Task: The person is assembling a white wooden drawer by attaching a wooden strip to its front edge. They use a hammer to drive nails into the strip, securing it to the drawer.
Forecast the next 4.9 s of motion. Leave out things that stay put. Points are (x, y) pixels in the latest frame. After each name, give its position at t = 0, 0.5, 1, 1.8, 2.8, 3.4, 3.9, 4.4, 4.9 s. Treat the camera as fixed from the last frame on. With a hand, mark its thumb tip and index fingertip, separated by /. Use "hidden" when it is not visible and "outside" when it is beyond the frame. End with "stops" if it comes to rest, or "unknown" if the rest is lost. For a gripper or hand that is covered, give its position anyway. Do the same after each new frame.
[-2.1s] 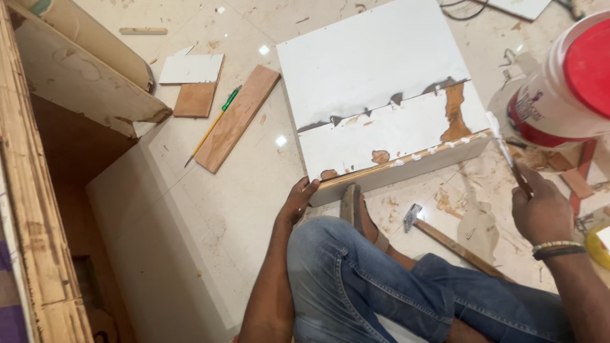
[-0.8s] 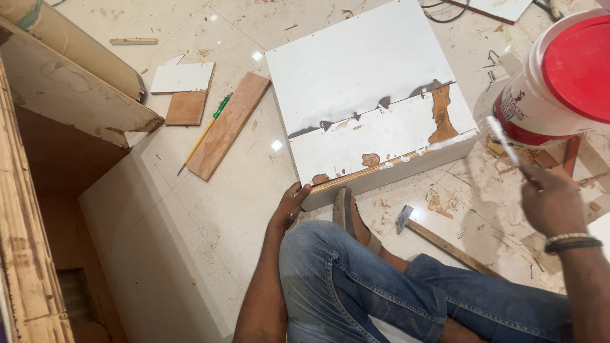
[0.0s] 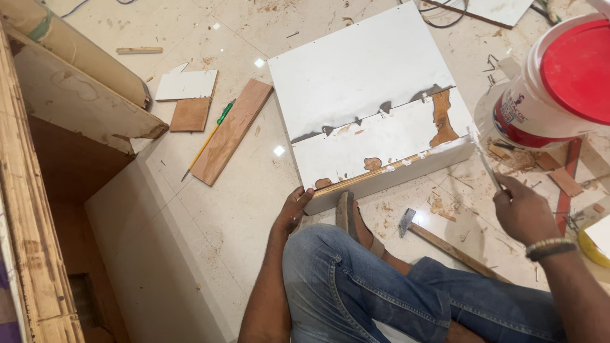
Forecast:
thin glue spreader stick: (488, 167) (507, 159) (480, 171) (443, 184) (502, 198) outside outside outside outside
white laminated wooden strip: (393, 175) (395, 175) (394, 177) (396, 178) (380, 182) (377, 178) (378, 180) (380, 178) (372, 174)
left hand: (312, 191)/(311, 191) (313, 189)/(311, 189) (314, 188)/(303, 189) (313, 191)/(313, 192) (302, 193)/(307, 201) (301, 196)/(307, 201) (302, 195)/(311, 202) (304, 197)/(312, 205) (299, 196)/(308, 203)
right hand: (493, 198)/(489, 180) (524, 188)/(519, 172) (493, 199)/(489, 182) (451, 215)/(448, 196) (557, 243)/(549, 225) outside outside outside outside

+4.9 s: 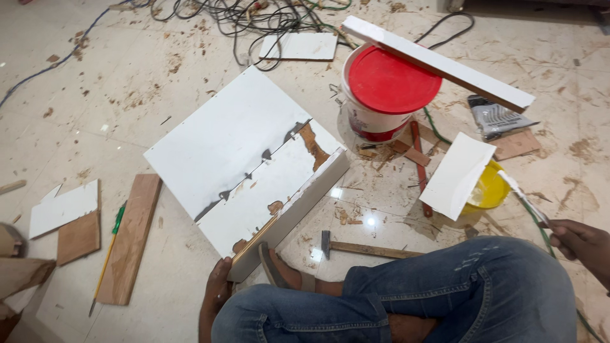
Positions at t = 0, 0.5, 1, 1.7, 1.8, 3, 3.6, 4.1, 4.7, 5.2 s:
thin glue spreader stick: (526, 202) (421, 211) (314, 220) (282, 234) (284, 234) (295, 228) (291, 228) (269, 239) (310, 216) (270, 234)
white laminated wooden strip: (291, 212) (306, 213) (317, 201) (308, 214) (309, 213) (314, 206) (312, 207) (307, 207) (313, 208) (307, 205)
left hand: (226, 256)/(240, 260) (240, 252)/(250, 254) (227, 242)/(251, 242) (211, 251)/(249, 240) (211, 250)/(248, 240) (215, 245)/(249, 239) (209, 248)/(244, 238) (203, 251)/(244, 235) stops

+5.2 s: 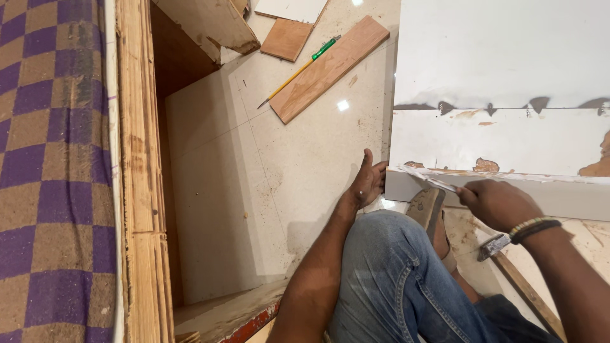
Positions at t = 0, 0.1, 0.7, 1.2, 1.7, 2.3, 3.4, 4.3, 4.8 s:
thin glue spreader stick: (437, 182) (429, 182) (515, 186) outside outside hidden hidden hidden hidden
white laminated wooden strip: (505, 183) (510, 183) (505, 194) (477, 174) (481, 181) (490, 181) (485, 177) stops
left hand: (363, 152)/(395, 161) (363, 152)/(396, 161) (362, 151)/(396, 159) (352, 147)/(378, 157) (353, 151)/(382, 160) (384, 153)/(390, 154) (369, 140)/(376, 135) (386, 156)/(375, 141) (384, 156)/(370, 139)
right hand: (460, 189)/(468, 203) (451, 188)/(458, 202) (539, 200)/(549, 217) outside outside outside outside stops

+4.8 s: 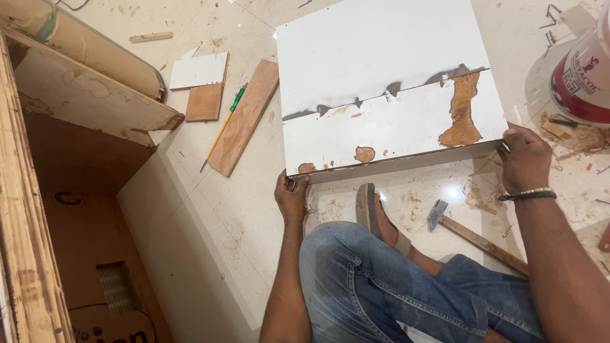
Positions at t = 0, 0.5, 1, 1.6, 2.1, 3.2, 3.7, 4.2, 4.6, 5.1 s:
right hand: (509, 133)/(502, 126) (507, 134)/(501, 127) (502, 134)/(501, 128) (498, 138)/(500, 131) (508, 137)/(508, 132) (510, 144)/(515, 142) (510, 151)/(513, 148) (502, 142)/(511, 150) (509, 139)/(512, 145) (502, 144)/(511, 141)

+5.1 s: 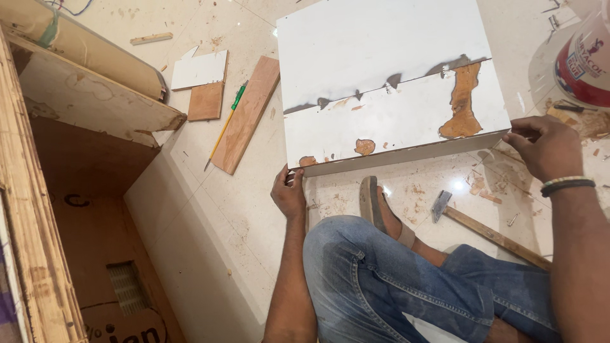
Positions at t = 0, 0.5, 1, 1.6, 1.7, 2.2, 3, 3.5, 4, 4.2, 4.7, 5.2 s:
white laminated wooden strip: (400, 155) (402, 153) (401, 155) (396, 155) (396, 153) (395, 153) (390, 167) stops
hammer with wooden handle: (486, 232) (486, 232) (486, 232) (486, 232) (486, 232) (486, 232) (486, 232) (517, 214) outside outside (576, 175) (539, 191)
left hand: (302, 171)/(291, 164) (302, 171)/(291, 166) (300, 171)/(286, 160) (299, 170)/(278, 160) (299, 170)/(279, 161) (296, 169)/(286, 167) (491, 158)/(486, 165) (489, 158)/(482, 173) (524, 230)/(510, 217) (510, 218)/(498, 212) (479, 136)/(474, 142) (436, 117)/(438, 115)
right hand: (505, 135)/(514, 132) (508, 132)/(515, 132) (516, 122)/(512, 131) (501, 128)/(508, 120) (499, 131)/(509, 113) (500, 124)/(499, 124) (490, 198)/(494, 206) (496, 213)/(498, 208) outside outside (568, 161)/(557, 174) (535, 178)/(527, 190)

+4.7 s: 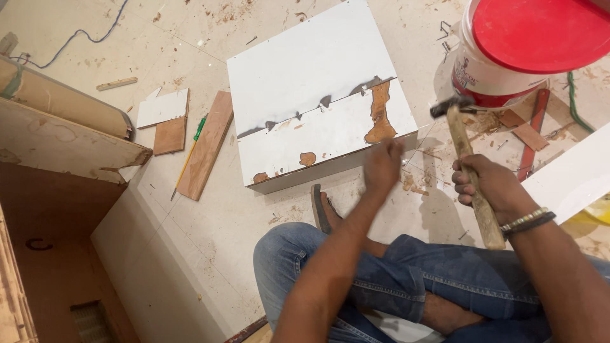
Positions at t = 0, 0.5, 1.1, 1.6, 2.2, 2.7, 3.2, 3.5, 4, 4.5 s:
hammer with wooden handle: (468, 167) (451, 183) (450, 178) (442, 183) (452, 188) (445, 188) (450, 185) (448, 179) (425, 137) (435, 139)
left hand: (401, 142)/(399, 148) (366, 129)/(369, 127) (375, 130)/(378, 135) (396, 131)/(397, 138) (410, 150)/(394, 151) (408, 150)/(394, 150) (406, 149)/(392, 151) (405, 149)/(392, 151) (409, 149)/(398, 147) (422, 148)/(414, 138)
right hand: (465, 157)/(459, 168) (452, 175)/(446, 185) (448, 169)/(442, 181) (434, 178)/(426, 189) (441, 180)/(433, 190) (436, 180)/(429, 192) (438, 178)/(431, 190) (434, 179)/(430, 189) (417, 151)/(415, 141) (437, 152)/(436, 141)

